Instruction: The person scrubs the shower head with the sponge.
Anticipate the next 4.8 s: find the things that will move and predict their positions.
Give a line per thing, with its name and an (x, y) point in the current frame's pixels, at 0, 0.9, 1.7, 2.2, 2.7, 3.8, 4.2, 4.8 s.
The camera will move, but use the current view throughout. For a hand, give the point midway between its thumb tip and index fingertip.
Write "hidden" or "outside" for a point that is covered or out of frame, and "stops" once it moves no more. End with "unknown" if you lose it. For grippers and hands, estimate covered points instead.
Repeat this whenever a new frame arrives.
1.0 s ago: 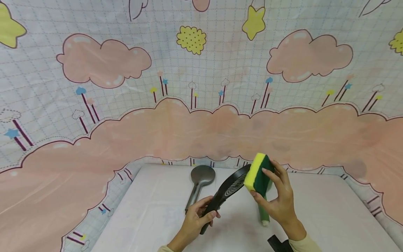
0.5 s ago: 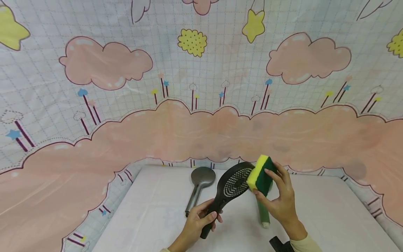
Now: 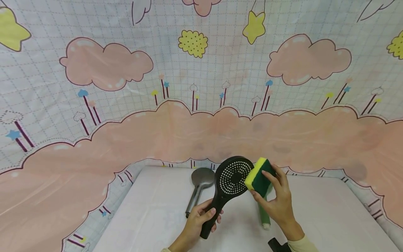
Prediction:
black shower head: (227, 188) (228, 186) (227, 185) (228, 190) (224, 192) (227, 198) (224, 193) (225, 184)
yellow and green sponge: (259, 178) (256, 179) (248, 184) (249, 181) (242, 185) (243, 183) (240, 189) (245, 188)
left hand: (215, 204) (216, 203) (215, 202) (218, 206) (219, 207) (223, 213) (221, 208) (215, 203)
right hand: (253, 181) (248, 183) (240, 189) (240, 186) (233, 191) (234, 189) (232, 195) (236, 194)

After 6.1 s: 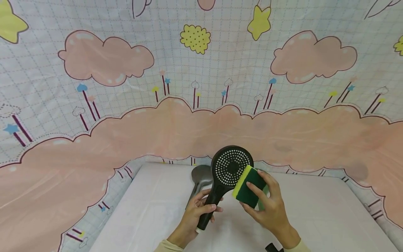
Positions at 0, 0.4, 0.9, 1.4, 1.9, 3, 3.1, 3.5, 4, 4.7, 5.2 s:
yellow and green sponge: (249, 186) (253, 183) (258, 180) (250, 185) (250, 184) (243, 189) (241, 190) (236, 196) (233, 205) (237, 199) (234, 206)
left hand: (212, 197) (213, 198) (215, 200) (217, 197) (221, 200) (220, 196) (220, 194) stops
right hand: (241, 193) (246, 190) (250, 186) (241, 190) (242, 191) (235, 195) (233, 197) (228, 203) (224, 213) (229, 205) (226, 213)

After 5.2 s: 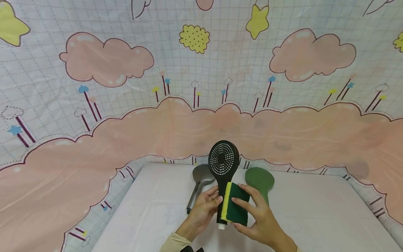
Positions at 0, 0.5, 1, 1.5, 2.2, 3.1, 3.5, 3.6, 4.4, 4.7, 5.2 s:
left hand: (220, 191) (219, 188) (219, 189) (219, 189) (218, 189) (216, 183) stops
right hand: (227, 211) (225, 218) (224, 214) (224, 212) (224, 215) (223, 219) (225, 213) (225, 210) (224, 217) (225, 214) (225, 210)

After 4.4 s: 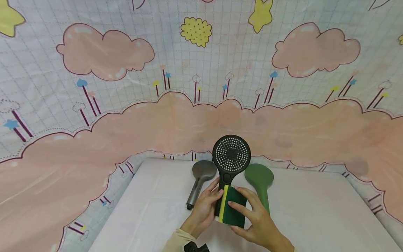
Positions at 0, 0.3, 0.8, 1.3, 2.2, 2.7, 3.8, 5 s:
black shower head: (229, 169) (229, 169) (230, 170) (230, 171) (232, 174) (227, 171) (226, 175) (230, 179)
yellow and green sponge: (232, 206) (233, 203) (233, 199) (234, 201) (237, 198) (235, 206) (267, 198) (283, 200)
left hand: (218, 182) (218, 182) (219, 182) (222, 185) (222, 189) (219, 184) (221, 184) (226, 187)
right hand: (224, 213) (225, 210) (225, 206) (226, 209) (228, 206) (226, 214) (258, 205) (272, 205)

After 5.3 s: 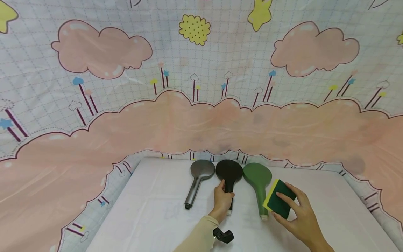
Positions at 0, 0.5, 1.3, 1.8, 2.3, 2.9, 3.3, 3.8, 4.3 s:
yellow and green sponge: (280, 199) (275, 198) (257, 192) (252, 194) (252, 194) (252, 192) (255, 189) (252, 186) (246, 183)
silver-gray shower head: (200, 176) (200, 176) (200, 176) (200, 176) (200, 176) (199, 178) (200, 172) (210, 167) (218, 171)
left hand: (224, 187) (221, 185) (195, 180) (190, 185) (192, 187) (194, 185) (194, 184) (202, 183) (206, 188)
right hand: (269, 205) (265, 203) (248, 198) (242, 200) (243, 200) (242, 199) (245, 194) (242, 189) (237, 185)

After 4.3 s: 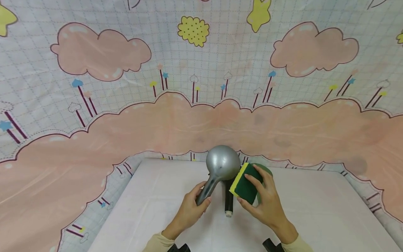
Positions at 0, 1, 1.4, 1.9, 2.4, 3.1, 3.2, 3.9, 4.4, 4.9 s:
yellow and green sponge: (246, 184) (239, 190) (246, 186) (254, 181) (243, 191) (255, 181) (256, 180) (240, 190) (244, 188) (256, 181)
silver-gray shower head: (218, 172) (224, 176) (225, 177) (227, 182) (227, 181) (230, 187) (230, 188) (226, 184) (227, 187) (232, 192)
left hand: (206, 189) (211, 195) (213, 198) (213, 201) (214, 200) (214, 205) (213, 206) (215, 201) (214, 204) (214, 209)
right hand: (237, 187) (231, 195) (238, 190) (246, 185) (234, 196) (246, 184) (248, 183) (233, 195) (236, 193) (249, 184)

